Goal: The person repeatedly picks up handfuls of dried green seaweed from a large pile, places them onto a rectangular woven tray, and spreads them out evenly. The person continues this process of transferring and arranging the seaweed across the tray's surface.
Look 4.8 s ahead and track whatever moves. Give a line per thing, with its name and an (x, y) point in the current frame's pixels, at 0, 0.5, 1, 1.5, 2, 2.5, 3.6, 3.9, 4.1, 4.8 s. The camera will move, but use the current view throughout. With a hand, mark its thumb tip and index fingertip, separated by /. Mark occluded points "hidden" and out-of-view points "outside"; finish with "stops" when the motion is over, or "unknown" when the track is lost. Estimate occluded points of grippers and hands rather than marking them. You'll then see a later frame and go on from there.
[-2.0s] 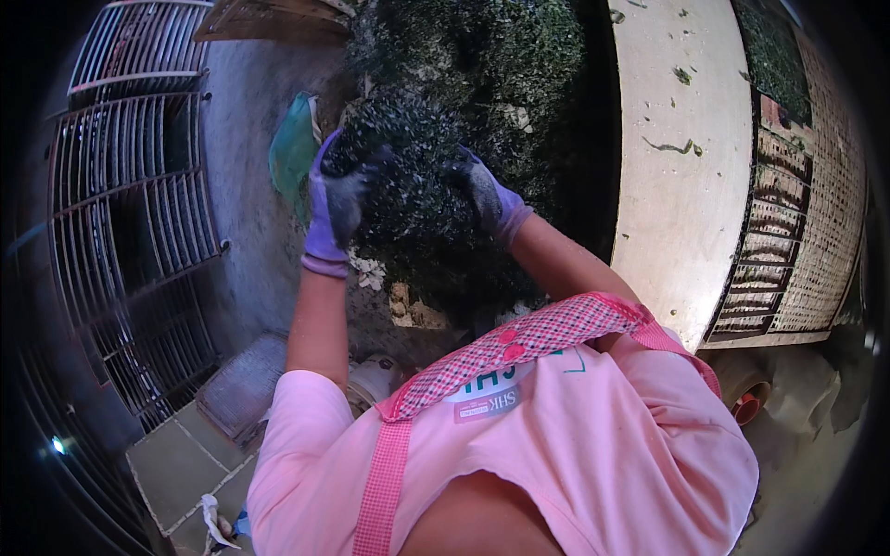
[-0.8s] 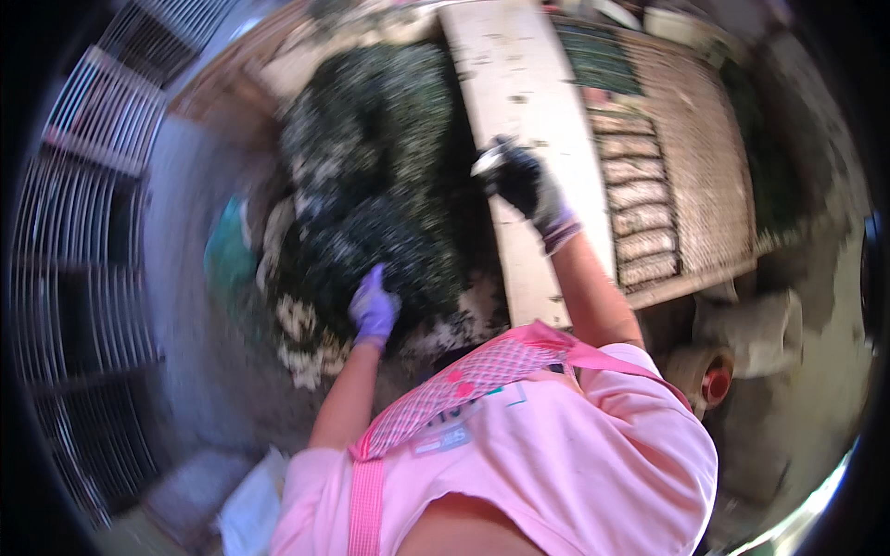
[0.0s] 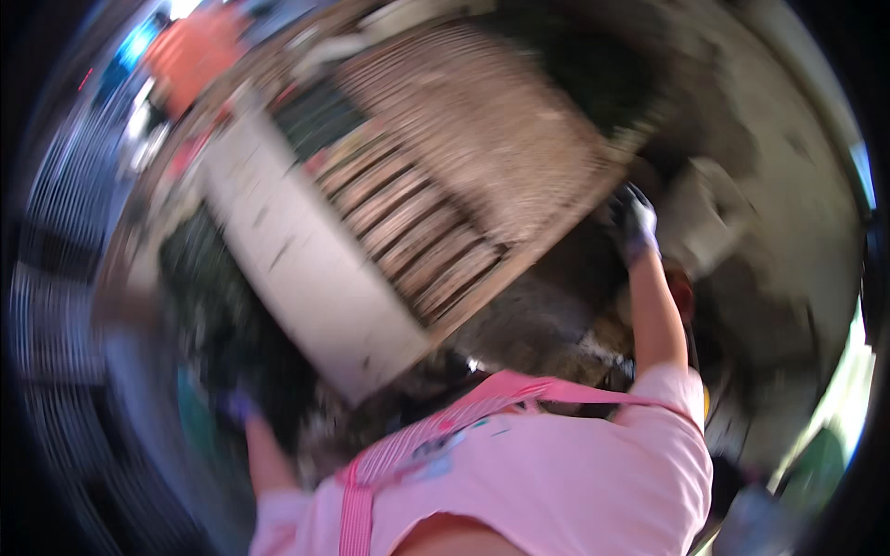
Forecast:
bunch of long seaweed strands: hidden hidden (227, 355) (170, 373) (118, 353) (175, 371) (108, 392) (94, 376) (111, 379) (193, 368)
left hand: (248, 381)/(238, 385) (315, 403)/(291, 395) (279, 412)/(265, 414) (230, 430)/(224, 420) (267, 390)/(239, 376) (194, 391)/(198, 373) (55, 368)/(60, 366) unknown
right hand: (622, 189)/(620, 181) (308, 336)/(284, 323) (222, 339)/(215, 335) (159, 356)/(143, 353) (78, 331)/(75, 321) (147, 362)/(145, 362) (302, 388)/(282, 379) (296, 365)/(293, 360) (180, 314)/(177, 311) (212, 372)/(209, 361)

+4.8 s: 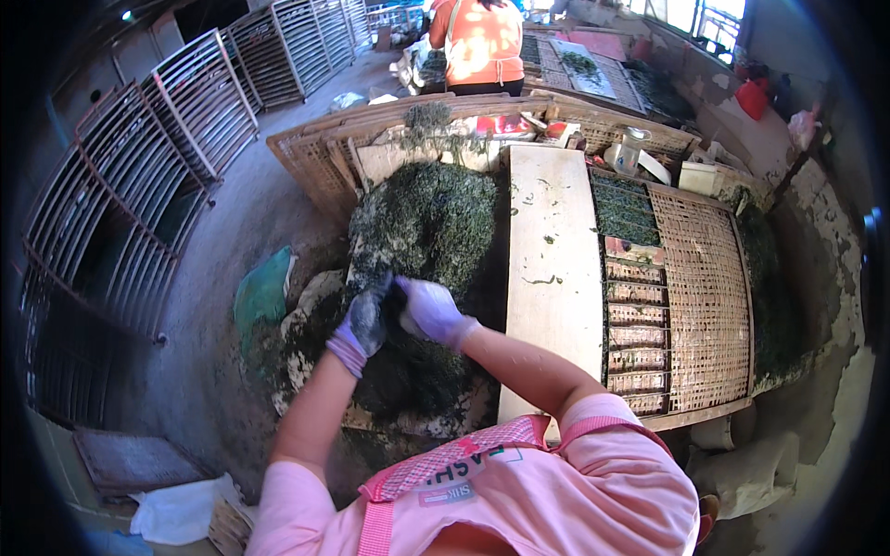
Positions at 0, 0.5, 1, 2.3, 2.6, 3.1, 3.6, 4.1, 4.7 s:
bunch of long seaweed strands: (387, 289) (469, 289) (666, 288) (612, 277) (614, 281) (614, 282) (611, 276) (631, 274) (628, 276)
small clump of seaweed: hidden hidden hidden hidden hidden (465, 291) (525, 233) (614, 270) hidden
left hand: (388, 281)/(402, 280) (497, 294)/(508, 299) (639, 274)/(648, 283) (482, 276)/(476, 267) (479, 292)/(473, 277) (482, 306)/(471, 287) (519, 225)/(523, 211) (597, 264)/(613, 248) (604, 300)/(607, 269)
right hand: (403, 310)/(404, 297) (516, 328)/(484, 322) (679, 293)/(682, 275) (619, 272)/(617, 275) (622, 277)/(621, 276) (620, 272)/(621, 276) (611, 270)/(611, 270) (664, 274)/(663, 265) (638, 291)/(635, 277)

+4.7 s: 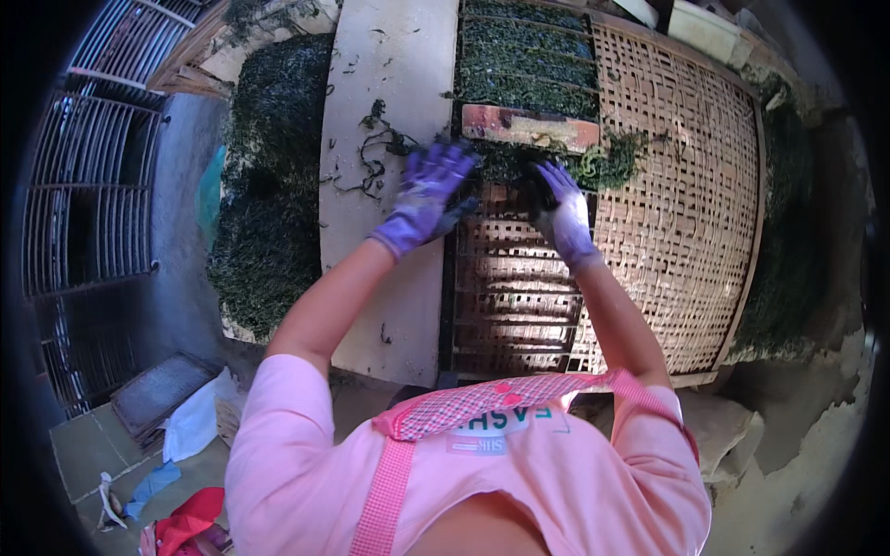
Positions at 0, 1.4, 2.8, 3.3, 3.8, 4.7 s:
reddish wooden block: (530, 128) (530, 128) (530, 128) (507, 165) (521, 170) (521, 170)
left hand: (468, 200)/(469, 153) (567, 159)/(570, 144) (482, 206)/(501, 178) (475, 185)/(473, 164) (380, 284)/(381, 263) (143, 313)/(112, 306)
right hand: (531, 189)/(530, 164) (533, 207)/(552, 175) (517, 156)/(516, 134) (541, 168)/(538, 153) (383, 307)/(376, 279) (104, 245)/(90, 233)

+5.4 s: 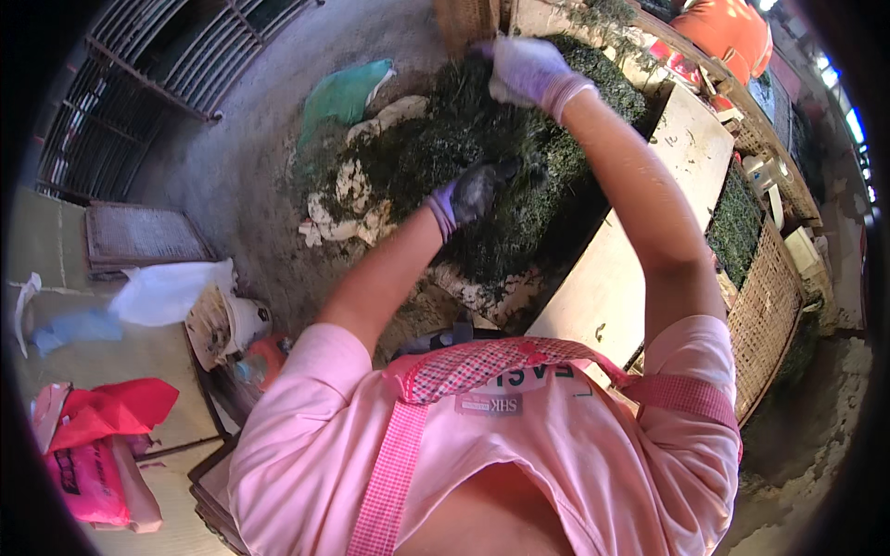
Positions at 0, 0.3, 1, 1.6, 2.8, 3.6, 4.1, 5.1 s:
bunch of long seaweed strands: (480, 118) (497, 187) outside (659, 261) (672, 281) (672, 294) (680, 282) (691, 291)
small clump of seaweed: hidden hidden hidden hidden hidden (552, 212) (570, 168) (683, 278)
right hand: (502, 84)/(499, 71) (525, 224)/(514, 203) (500, 244)/(494, 212) (666, 248)/(657, 236) (681, 278)/(684, 275) (684, 292)/(687, 286) (689, 277)/(689, 271) (696, 321)/(705, 302)

